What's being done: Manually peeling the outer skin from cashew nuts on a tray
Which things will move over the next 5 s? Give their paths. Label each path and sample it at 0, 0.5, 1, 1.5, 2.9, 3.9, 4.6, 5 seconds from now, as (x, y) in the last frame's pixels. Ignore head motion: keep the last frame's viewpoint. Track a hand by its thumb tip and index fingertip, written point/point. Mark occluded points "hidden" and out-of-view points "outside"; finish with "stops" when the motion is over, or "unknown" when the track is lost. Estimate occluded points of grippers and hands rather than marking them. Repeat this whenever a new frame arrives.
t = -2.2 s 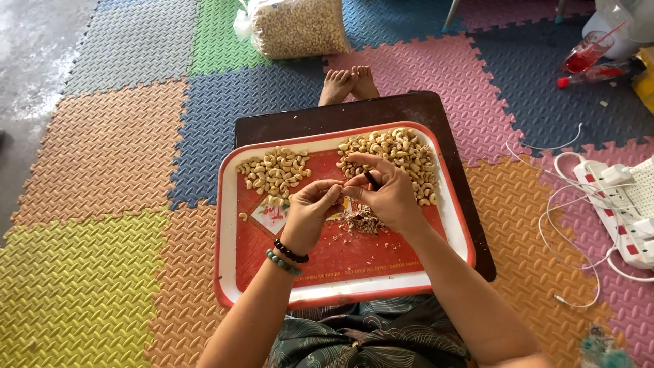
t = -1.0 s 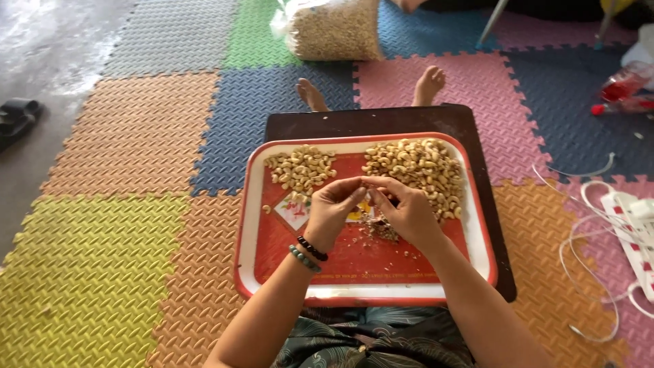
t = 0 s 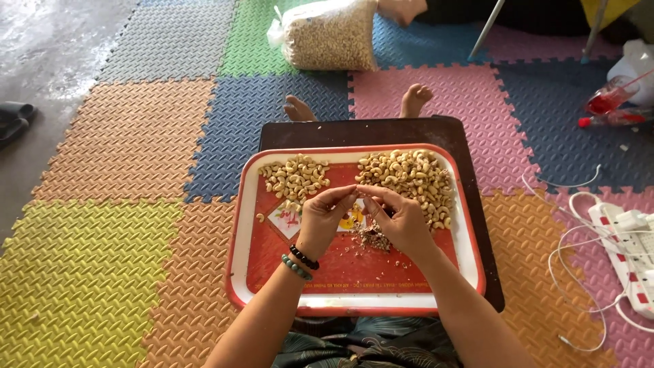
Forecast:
small dark-handled peeling knife: (384, 206) (380, 210) (385, 206) (381, 209) (376, 216) (424, 182) (396, 194) (392, 197)
cashew nut: hidden hidden hidden hidden hidden hidden (386, 194) (367, 195)
left hand: (353, 197)/(354, 186) (351, 198)/(349, 188) (349, 196)/(351, 189) (349, 195)/(350, 185) (349, 194)/(350, 190) (320, 181)/(321, 169) (351, 207)/(364, 200) (358, 200)/(361, 194)
right hand: (363, 198)/(358, 186) (359, 203)/(353, 193) (366, 197)/(359, 185) (362, 202)/(357, 187) (361, 202)/(358, 195) (409, 170)/(419, 152) (390, 197)/(389, 170) (377, 198)/(372, 169)

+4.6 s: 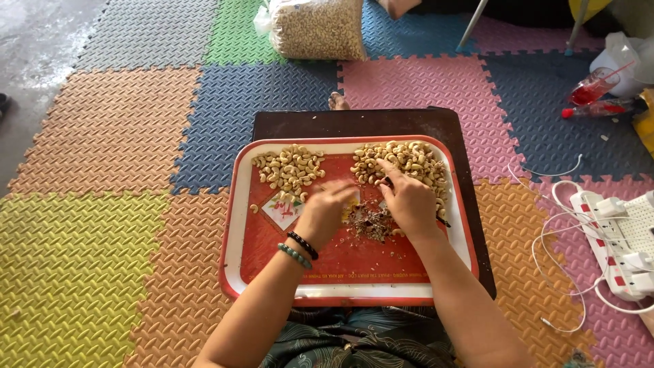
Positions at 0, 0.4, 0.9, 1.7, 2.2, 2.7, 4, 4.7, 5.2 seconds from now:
small dark-handled peeling knife: (389, 184) (386, 186) (383, 190) (373, 197) (372, 197) (375, 197) (367, 199) (410, 169) (375, 186)
cashew nut: (379, 184) (361, 184) (351, 177) (351, 180) (351, 180) (350, 184) (345, 182) hidden hidden
left hand: (344, 197)/(357, 190) (352, 189)/(355, 183) (347, 182)/(349, 171) (347, 186)/(349, 176) (349, 187)/(349, 176) (354, 189)/(350, 176) (341, 185)/(351, 175) (293, 169)/(292, 163) (352, 193)/(352, 178)
right hand: (383, 187)/(382, 160) (371, 187)/(366, 158) (368, 183)/(362, 162) (356, 190)/(350, 176) (356, 190)/(351, 175) (356, 193)/(351, 178) (358, 192)/(349, 183) (401, 163)/(405, 143) (364, 186)/(362, 158)

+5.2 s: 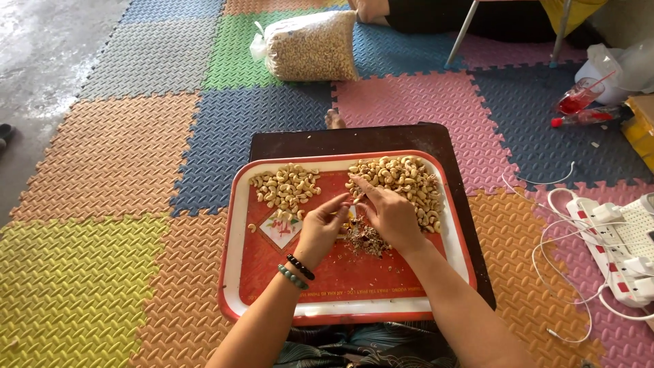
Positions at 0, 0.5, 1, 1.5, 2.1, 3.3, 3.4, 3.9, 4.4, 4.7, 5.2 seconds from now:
small dark-handled peeling knife: (370, 202) (362, 205) (377, 203) (383, 203) (378, 206) (391, 204) (405, 188) (383, 194) (373, 210) (364, 215) (364, 216)
cashew nut: (353, 205) (351, 206) (353, 206) (355, 206) (348, 200) (341, 199) hidden hidden hidden hidden hidden
cashew nut: hidden hidden hidden hidden hidden hidden hidden (361, 200) (345, 201) stops
left hand: (347, 211)/(347, 196) (344, 207)/(347, 202) (347, 209)/(350, 202) (347, 212)/(350, 203) (349, 210)/(343, 204) (339, 201)/(339, 202) (309, 190)/(307, 188) (344, 211)/(345, 197) (344, 207)/(342, 197) (346, 207)/(340, 193) (345, 211)/(336, 188)
right hand: (359, 203)/(355, 175) (354, 209)/(348, 183) (354, 213)/(356, 178) (359, 209)/(362, 172) (364, 203)/(358, 187) (374, 193)/(367, 193) (387, 181)/(393, 165) (364, 200)/(367, 172) (360, 202)/(352, 187) (351, 211)/(344, 199) (351, 211)/(344, 201)

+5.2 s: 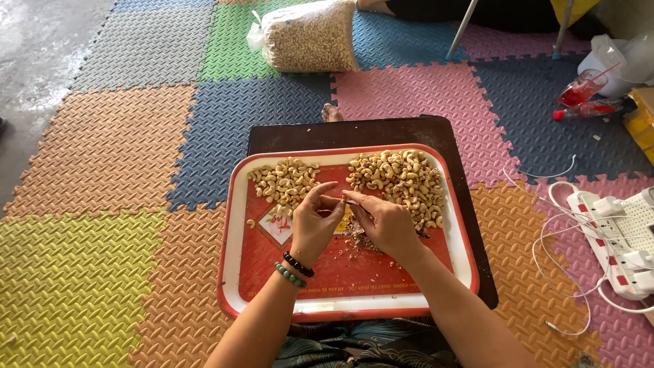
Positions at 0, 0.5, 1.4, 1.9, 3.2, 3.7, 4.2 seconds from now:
small dark-handled peeling knife: (364, 211) (367, 210) (403, 184) hidden (369, 206) (367, 212) (366, 212)
left hand: (345, 206)/(335, 183) (345, 201)/(337, 187) (313, 188)/(292, 173) (339, 204)/(333, 185) (338, 199)/(336, 184) (332, 196)/(332, 186) (336, 199)/(337, 190)
right hand: (351, 206)/(344, 196) (352, 205)/(344, 194) (394, 181)/(398, 148) (379, 189)/(376, 158) (352, 204)/(342, 189) (348, 207)/(339, 199) (349, 207)/(342, 199)

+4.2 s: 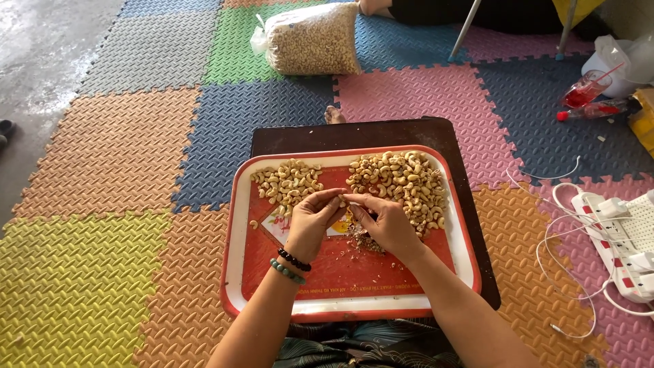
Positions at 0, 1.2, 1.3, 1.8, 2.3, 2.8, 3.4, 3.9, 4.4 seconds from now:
small dark-handled peeling knife: (368, 212) (371, 210) (371, 210) (370, 213) (373, 208) (371, 209) (406, 186) (376, 206) (369, 210)
cashew nut: hidden hidden hidden hidden hidden hidden hidden (360, 205) (343, 194)
left hand: (338, 199)/(339, 190) (345, 208)/(340, 184) (346, 210)/(342, 185) (344, 206)/(341, 186) (340, 202)/(341, 190) (349, 209)/(342, 190) (297, 190)/(299, 168) (357, 210)/(359, 200) (339, 198)/(340, 186)
right hand: (351, 207)/(343, 200) (350, 209)/(343, 192) (352, 210)/(347, 192) (356, 209)/(349, 197) (355, 206)/(349, 191) (353, 207)/(345, 190) (396, 181)/(399, 154) (359, 208)/(357, 177) (352, 205)/(348, 187)

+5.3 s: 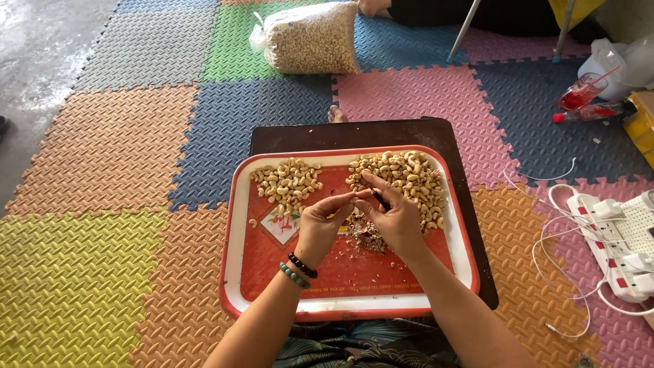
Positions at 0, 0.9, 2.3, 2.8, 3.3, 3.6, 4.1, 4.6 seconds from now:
small dark-handled peeling knife: (380, 199) (388, 198) (373, 210) stops
right hand: (354, 204)/(362, 175) (360, 202)/(370, 169) (355, 206)/(350, 193) (352, 207)/(347, 198) stops

